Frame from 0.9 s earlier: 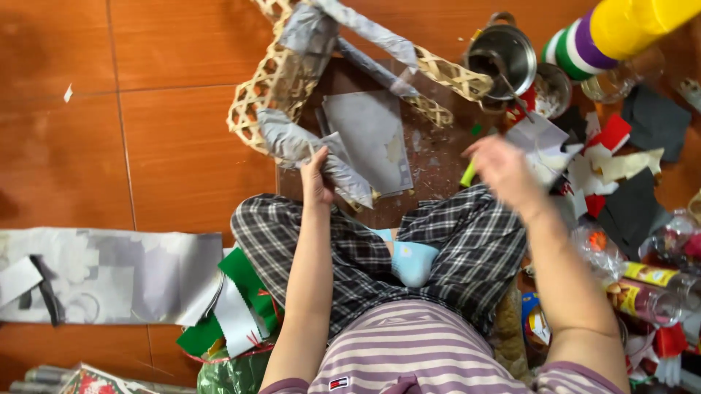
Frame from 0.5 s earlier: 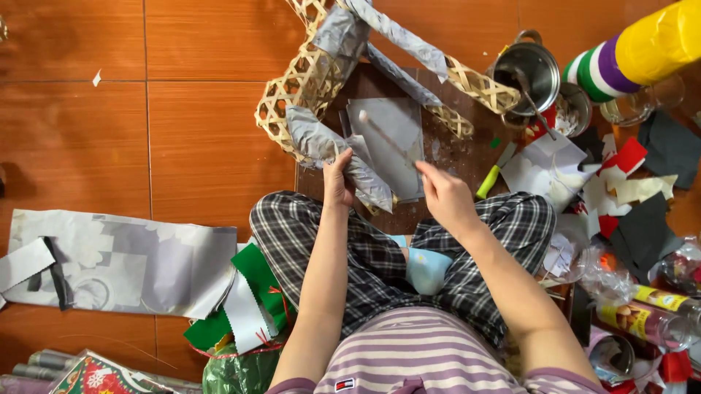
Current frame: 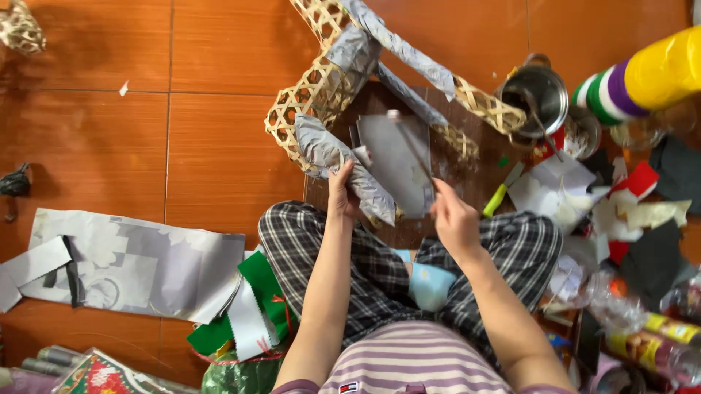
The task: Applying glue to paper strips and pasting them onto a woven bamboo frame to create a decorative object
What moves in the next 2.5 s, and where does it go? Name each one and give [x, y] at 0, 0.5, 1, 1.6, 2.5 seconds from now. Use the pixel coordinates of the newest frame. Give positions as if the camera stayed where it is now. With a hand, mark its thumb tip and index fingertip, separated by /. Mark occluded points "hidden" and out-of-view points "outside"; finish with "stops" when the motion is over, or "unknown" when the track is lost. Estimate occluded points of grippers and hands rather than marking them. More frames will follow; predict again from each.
woven bamboo animal frame partly covered in grey paper: [332, 85] [231, 85] [139, 14] stops
thin glue brush: [414, 148] [534, 119] [529, 134] stops
left hand: [351, 156]/[342, 156] [250, 159]/[256, 150] [219, 146]/[212, 144] [227, 258]/[207, 267] [190, 279]/[188, 278]
right hand: [440, 199]/[432, 183] [543, 153]/[550, 136] [484, 186]/[486, 176] [458, 192]/[463, 201] [458, 200]/[463, 207]

